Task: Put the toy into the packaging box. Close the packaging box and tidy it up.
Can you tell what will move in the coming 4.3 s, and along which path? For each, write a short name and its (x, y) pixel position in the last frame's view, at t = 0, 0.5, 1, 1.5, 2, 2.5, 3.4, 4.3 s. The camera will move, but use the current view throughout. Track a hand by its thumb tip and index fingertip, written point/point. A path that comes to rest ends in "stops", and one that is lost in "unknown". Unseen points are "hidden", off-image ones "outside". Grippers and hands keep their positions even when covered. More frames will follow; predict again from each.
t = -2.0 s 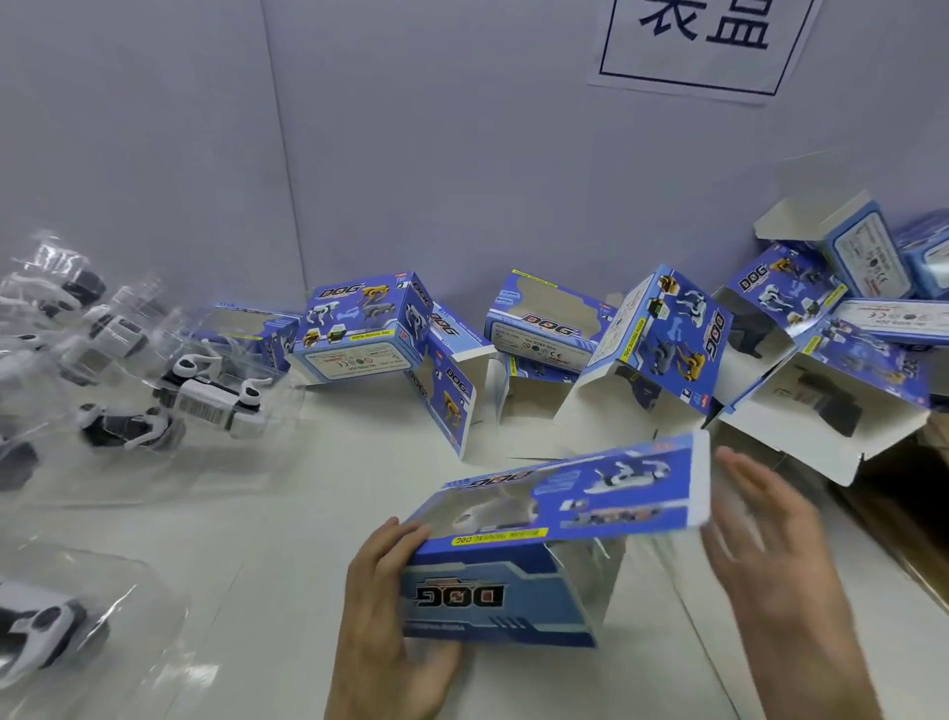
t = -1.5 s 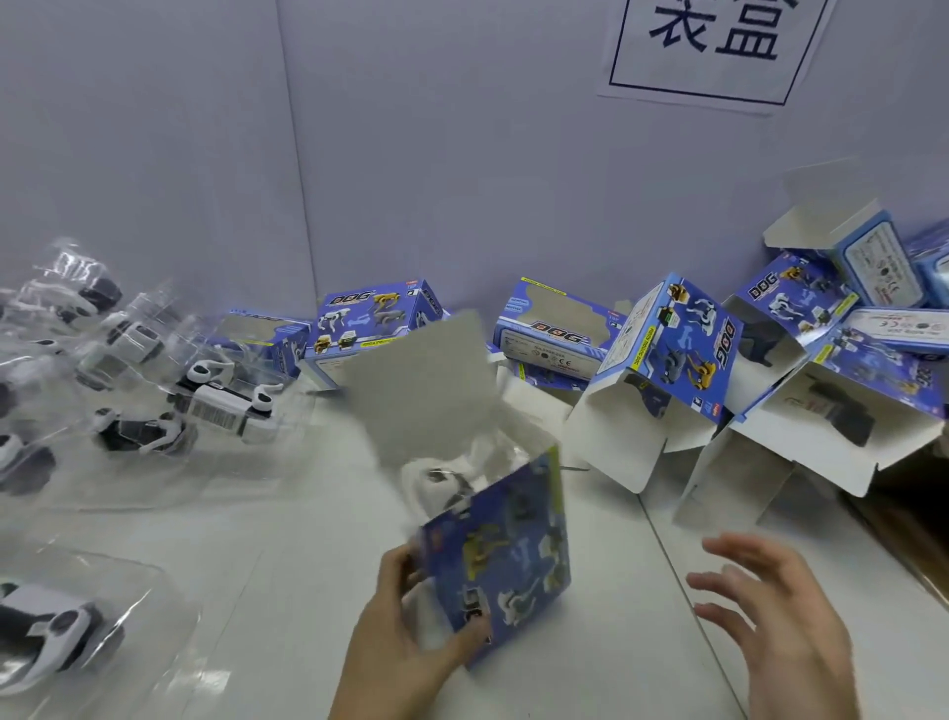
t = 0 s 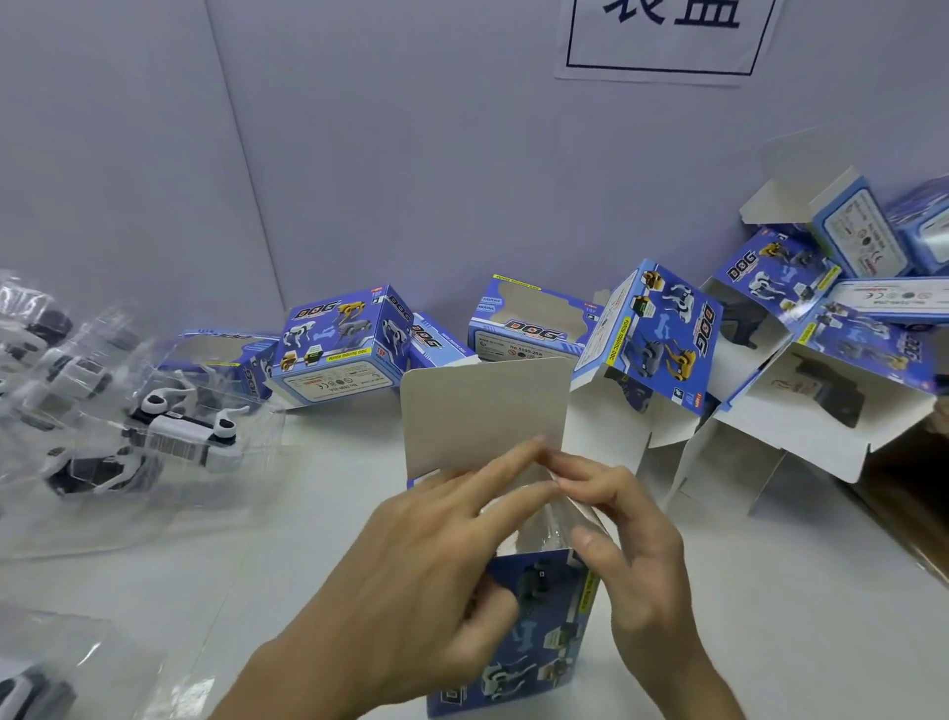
left hand: (490, 586)/(560, 490) (540, 595)/(559, 511) (536, 606)/(558, 525) (538, 569)/(556, 490) (527, 571)/(559, 503) (546, 614)/(553, 537) (544, 599)/(558, 534) (554, 612)/(572, 544)
right hand: (575, 518)/(551, 485) (574, 498)/(575, 456) (607, 511)/(610, 471) (545, 495)/(573, 470) (568, 489)/(576, 492) (593, 545)/(572, 466) (584, 483)/(569, 389) (380, 399)/(492, 403)

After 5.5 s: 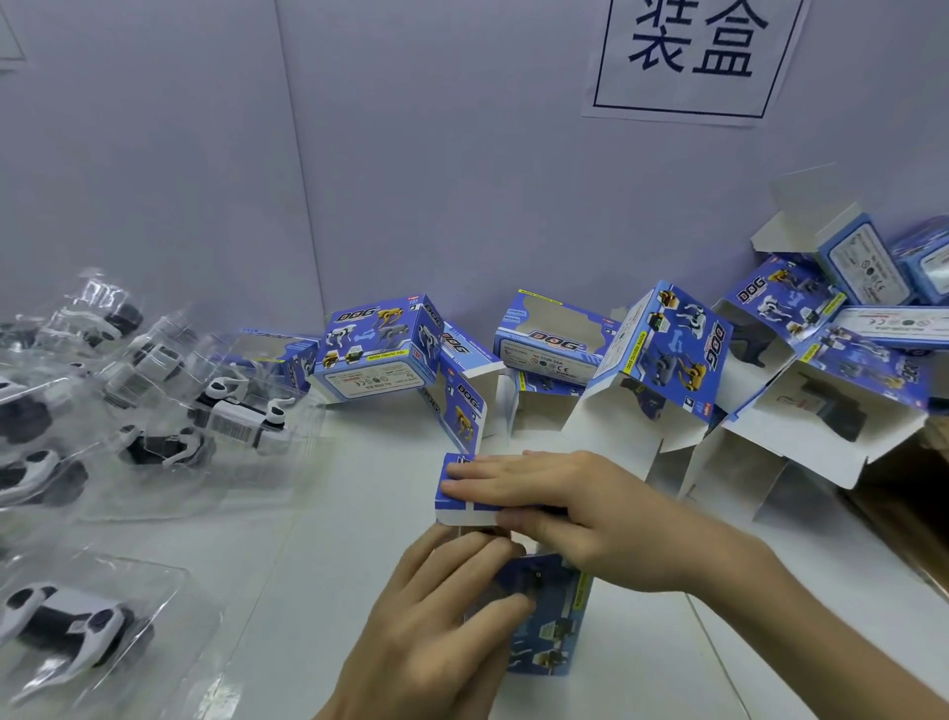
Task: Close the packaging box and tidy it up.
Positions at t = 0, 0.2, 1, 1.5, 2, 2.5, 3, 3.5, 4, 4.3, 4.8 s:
blue DOG toy box: (519, 572) (523, 570) (516, 564) (521, 552) (526, 550) (524, 548) (526, 545) (528, 546) (528, 546) (521, 544) (520, 542)
left hand: (500, 586)/(520, 601) (503, 604)/(528, 620) (483, 613)/(523, 595) (501, 591)/(534, 567) (530, 592)/(554, 581) (529, 555)/(548, 523) (538, 538)/(543, 519) (537, 526)/(543, 506) (491, 507)/(494, 484) (481, 507)/(487, 488) (481, 502)/(477, 478)
right hand: (501, 507)/(446, 478) (504, 506)/(448, 482) (548, 542)/(491, 458) (558, 504)/(510, 481) (568, 509)/(557, 494) (573, 540)/(554, 508) (572, 515)/(573, 508) (580, 533)/(569, 516) (575, 541)/(571, 495) (565, 533)/(556, 493) (561, 536)/(551, 495)

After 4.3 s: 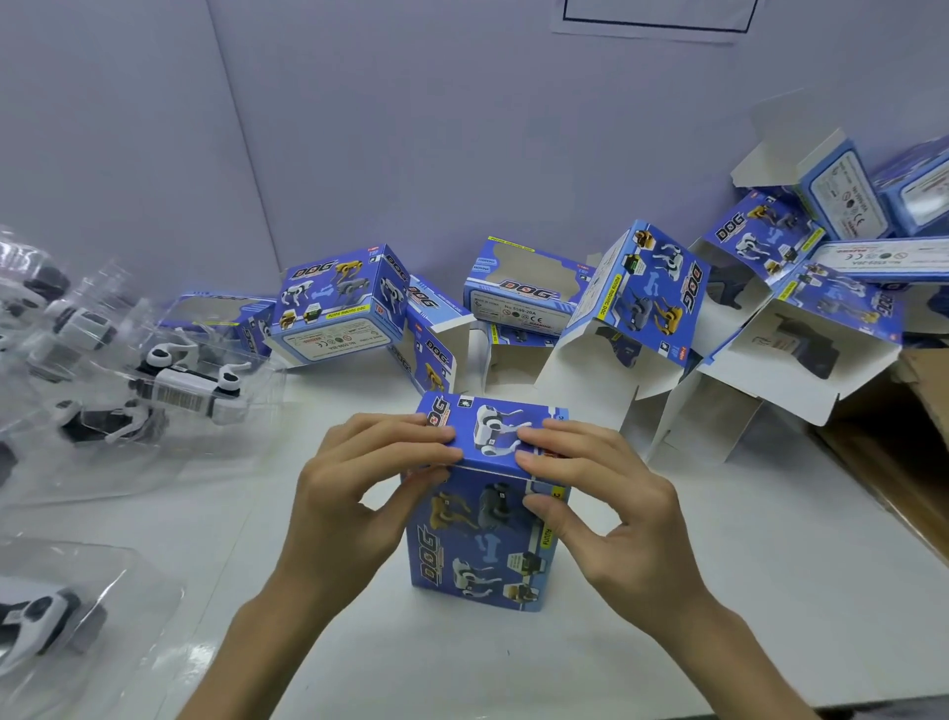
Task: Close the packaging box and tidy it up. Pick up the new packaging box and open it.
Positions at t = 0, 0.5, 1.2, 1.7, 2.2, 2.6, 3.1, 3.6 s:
blue DOG toy box: (486, 502) (485, 500) (503, 508) (514, 492) (683, 476) outside outside hidden
blue DOG toy box: (813, 334) (813, 334) (813, 334) (813, 334) (813, 334) (813, 334) (813, 334) (867, 313)
left hand: (443, 465)/(450, 445) (444, 460)/(439, 435) (463, 503)/(422, 390) (489, 585)/(504, 537) (488, 538)/(453, 493) (494, 544)/(490, 484) (471, 553)/(472, 499) (459, 542)/(464, 501)
right hand: (533, 487)/(524, 446) (529, 491)/(519, 449) (558, 476)/(547, 430) (605, 465)/(543, 479) (769, 544)/(744, 519) (882, 423)/(855, 393) (740, 437)/(771, 386) (877, 380)/(879, 364)

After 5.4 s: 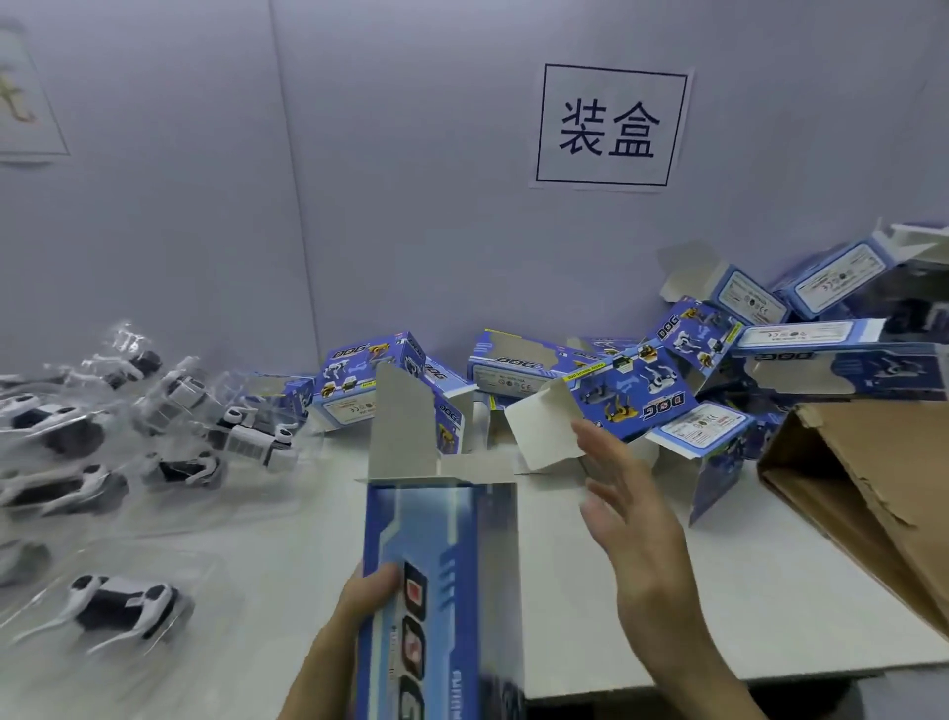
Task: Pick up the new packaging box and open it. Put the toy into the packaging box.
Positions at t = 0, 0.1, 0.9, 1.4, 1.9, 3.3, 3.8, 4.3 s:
blue DOG toy box: hidden hidden hidden (453, 493) (485, 470) (502, 440) (445, 378) (394, 323)
robot dog toy in clear plastic tray: (119, 609) (119, 609) (119, 609) (100, 596) (272, 554) (591, 300) (545, 313) (506, 324)
right hand: (587, 505)/(582, 424) (570, 522)/(556, 431) unknown

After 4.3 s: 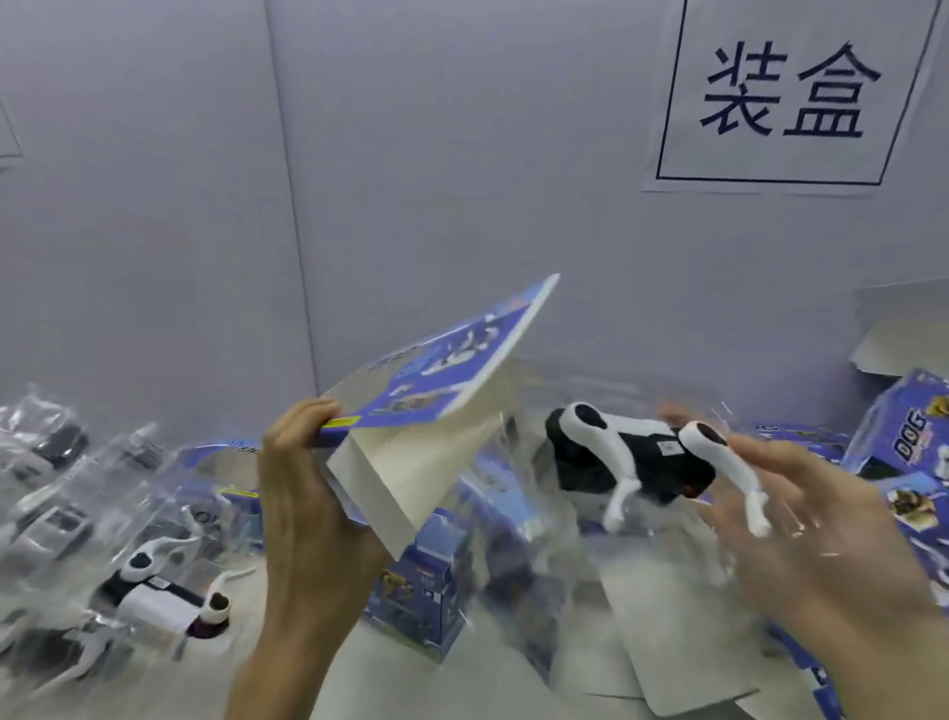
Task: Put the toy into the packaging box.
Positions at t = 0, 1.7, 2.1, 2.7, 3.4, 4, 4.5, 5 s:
blue DOG toy box: (408, 430) hidden hidden (363, 416) (439, 465) (450, 473) (459, 482) (492, 489)
robot dog toy in clear plastic tray: (638, 460) outside outside outside (596, 565) (561, 507) (531, 459) (451, 376)
right hand: (742, 477)/(708, 431) (438, 665)/(414, 642) outside/(434, 672) (543, 626)/(510, 633) (638, 488)/(599, 466) unknown

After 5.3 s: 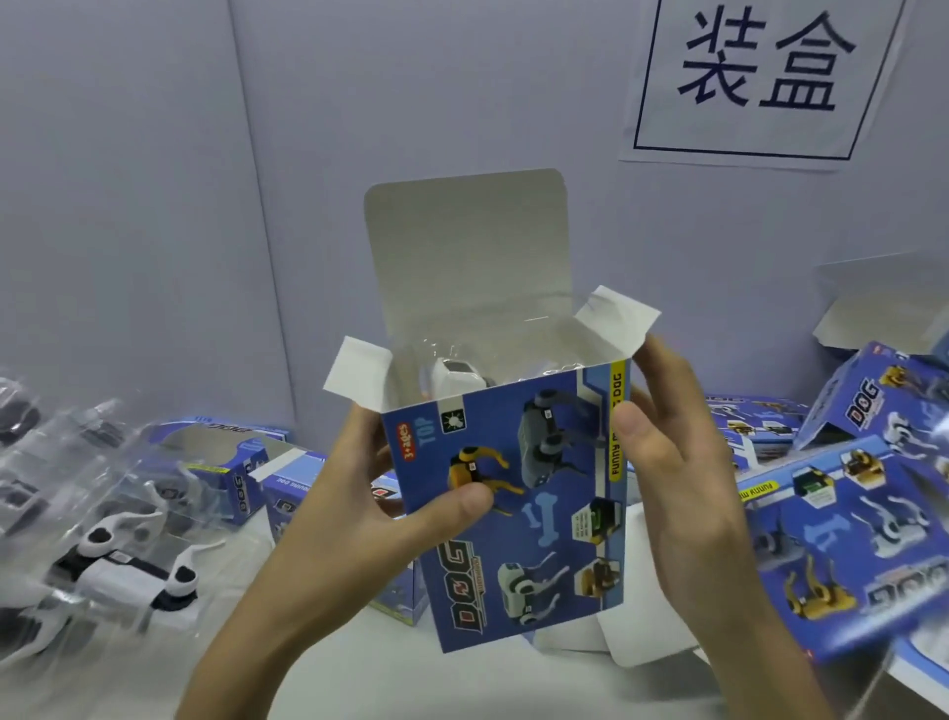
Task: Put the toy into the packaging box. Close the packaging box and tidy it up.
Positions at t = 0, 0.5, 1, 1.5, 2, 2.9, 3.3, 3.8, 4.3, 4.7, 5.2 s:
blue DOG toy box: (512, 490) outside outside outside outside outside outside outside outside outside outside
robot dog toy in clear plastic tray: (467, 374) outside outside hidden hidden hidden hidden hidden hidden hidden hidden
left hand: (477, 504)/(438, 397) outside outside outside outside outside outside outside outside outside outside
right hand: (615, 409)/(607, 318) outside/(613, 717) outside outside outside outside outside (405, 659)/outside (407, 713)/outside outside (414, 694)/outside

